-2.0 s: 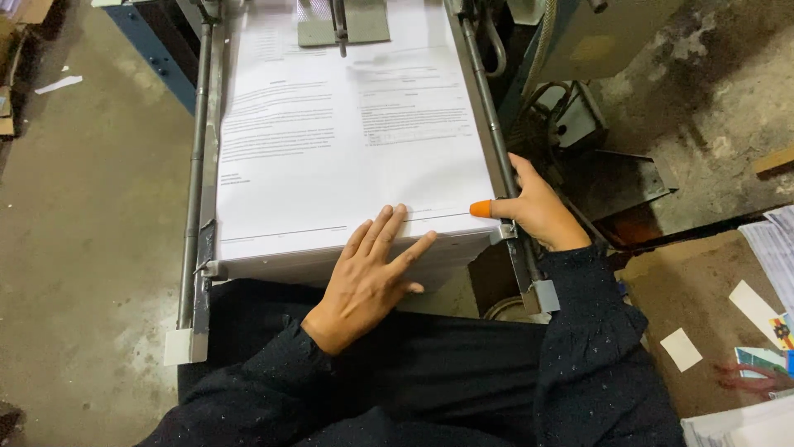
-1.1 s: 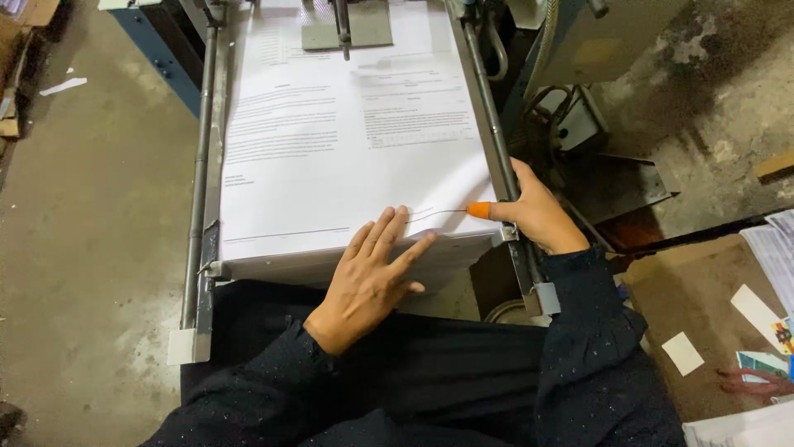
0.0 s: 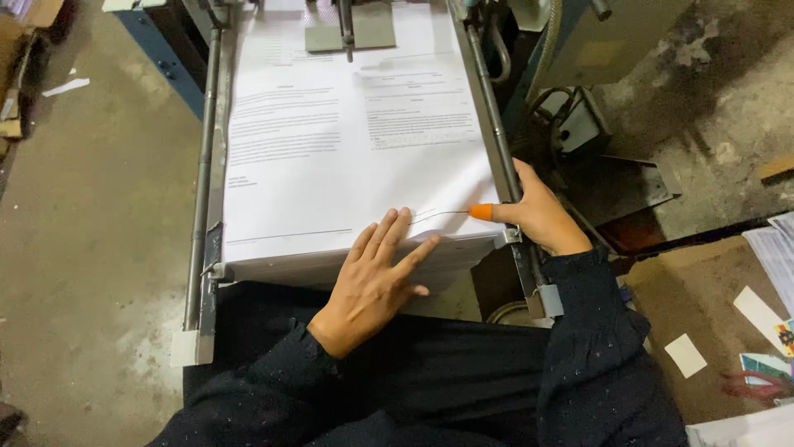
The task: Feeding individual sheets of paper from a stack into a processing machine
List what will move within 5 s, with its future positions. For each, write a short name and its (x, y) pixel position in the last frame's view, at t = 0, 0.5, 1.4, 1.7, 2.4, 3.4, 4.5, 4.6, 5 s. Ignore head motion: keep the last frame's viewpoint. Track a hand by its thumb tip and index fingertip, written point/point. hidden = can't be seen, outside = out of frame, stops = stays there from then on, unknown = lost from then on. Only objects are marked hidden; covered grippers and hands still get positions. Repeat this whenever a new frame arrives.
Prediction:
left hand: (430, 293)/(438, 238) (430, 293)/(440, 237) (430, 291)/(437, 234) (431, 296)/(438, 236) (430, 292)/(440, 235) (429, 288)/(436, 237) (407, 280)/(431, 238) (408, 282)/(431, 238) (402, 286)/(423, 247)
right hand: (467, 210)/(496, 160) (468, 210)/(499, 162) (467, 209)/(497, 160) (472, 213)/(500, 158) (465, 208)/(497, 159) (470, 213)/(498, 162) (502, 221)/(508, 174) (431, 247)/(423, 201) (407, 152)/(400, 133)

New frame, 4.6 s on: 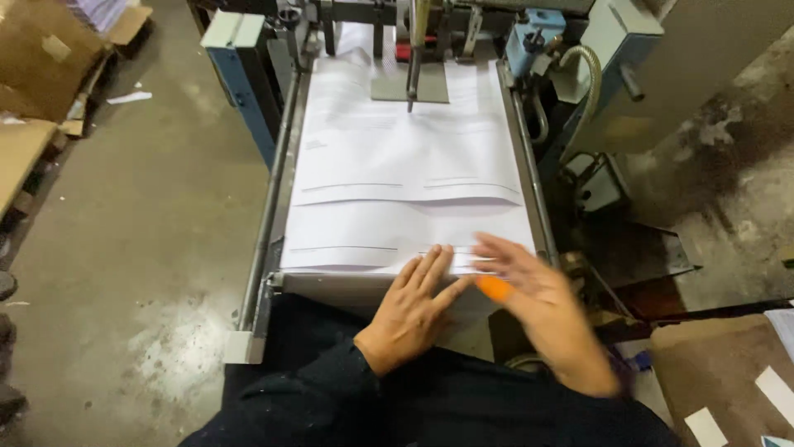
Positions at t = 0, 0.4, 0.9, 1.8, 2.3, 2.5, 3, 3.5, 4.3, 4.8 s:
white printed paper sheet: (404, 127) (404, 121) (407, 151) hidden hidden hidden hidden hidden hidden hidden
left hand: (446, 312)/(474, 274) (440, 316)/(464, 281) (443, 312)/(467, 277) (438, 310)/(473, 275) (443, 319)/(474, 274) (442, 321)/(475, 275) (443, 313)/(476, 273) (455, 320)/(485, 275) (460, 323)/(482, 271) (463, 321)/(480, 267)
right hand: (482, 281)/(475, 239) (455, 194)/(449, 177) (451, 217)/(440, 197) (514, 281)/(507, 266) (509, 293)/(504, 266) (508, 295)/(502, 268) (568, 270)/(569, 241) (535, 268)/(560, 215) (522, 259)/(553, 204) (506, 254)/(544, 198)

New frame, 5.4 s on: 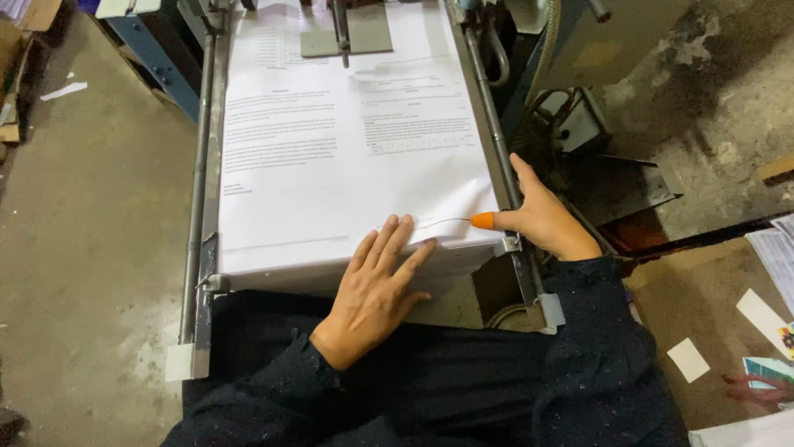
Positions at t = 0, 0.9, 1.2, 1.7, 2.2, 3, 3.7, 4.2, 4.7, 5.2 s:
white printed paper sheet: hidden hidden hidden hidden (353, 128) (354, 78) (330, 105) (338, 126) hidden hidden
left hand: (429, 296)/(436, 240) (433, 301)/(438, 241) (433, 303)/(437, 242) (429, 303)/(439, 244) (430, 298)/(439, 244) (434, 304)/(439, 247) (415, 304)/(423, 245) (415, 305)/(426, 249) (394, 287)/(428, 236) (427, 299)/(444, 245)
right hand: (464, 223)/(507, 154) (474, 225)/(509, 152) (456, 221)/(500, 152) (458, 223)/(501, 155) (460, 218)/(501, 156) (497, 209)/(514, 139) (413, 209)/(414, 212) (422, 193)/(410, 177) (514, 197)/(519, 163) (480, 220)/(513, 155)

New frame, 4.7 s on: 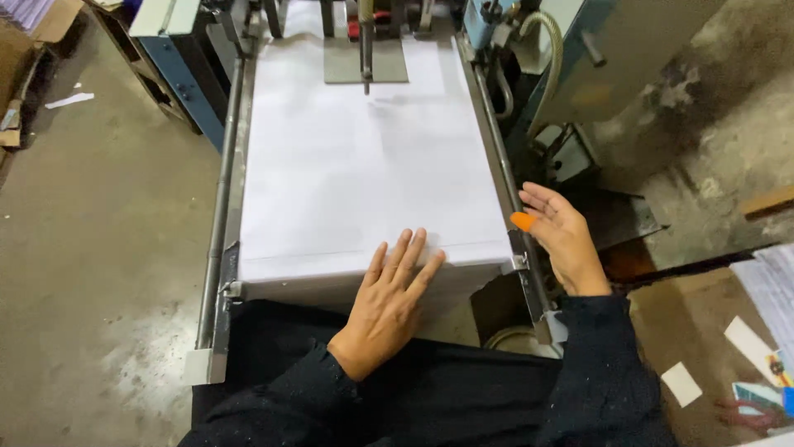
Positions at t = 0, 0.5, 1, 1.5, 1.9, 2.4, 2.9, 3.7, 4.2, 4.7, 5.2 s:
left hand: (406, 300)/(442, 252) (437, 313)/(456, 261) (442, 313)/(448, 255) (442, 311)/(450, 257) (441, 314)/(454, 258) (440, 309)/(447, 254) (443, 309)/(449, 255) stops
right hand: (521, 219)/(525, 188) (488, 239)/(518, 180) (502, 239)/(524, 181) (477, 240)/(515, 185) (494, 239)/(523, 184) (504, 242)/(525, 184) (484, 236)/(520, 183) (486, 240)/(518, 183) (491, 244)/(520, 183) (480, 234)/(514, 185) (500, 240)/(526, 184)

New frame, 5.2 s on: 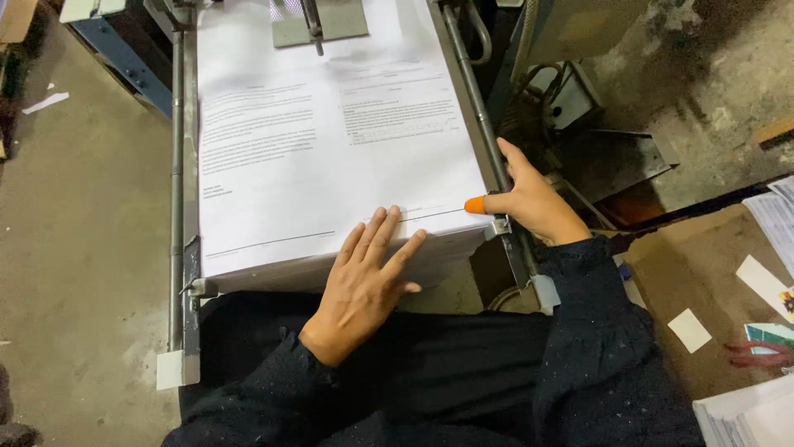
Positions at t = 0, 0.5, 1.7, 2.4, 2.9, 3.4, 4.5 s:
white printed paper sheet: hidden hidden hidden (333, 119) (326, 70) (326, 70) (306, 113)
left hand: (423, 288)/(426, 231) (424, 289)/(425, 231) (427, 294)/(429, 231) (428, 297)/(429, 232) (426, 291)/(425, 229) (423, 291)/(422, 234) (384, 279)/(407, 233)
right hand: (477, 206)/(505, 140) (466, 206)/(499, 140) (461, 203)/(495, 138) (453, 205)/(492, 139) (457, 204)/(493, 138) (476, 187)/(518, 120) (430, 193)/(415, 172)

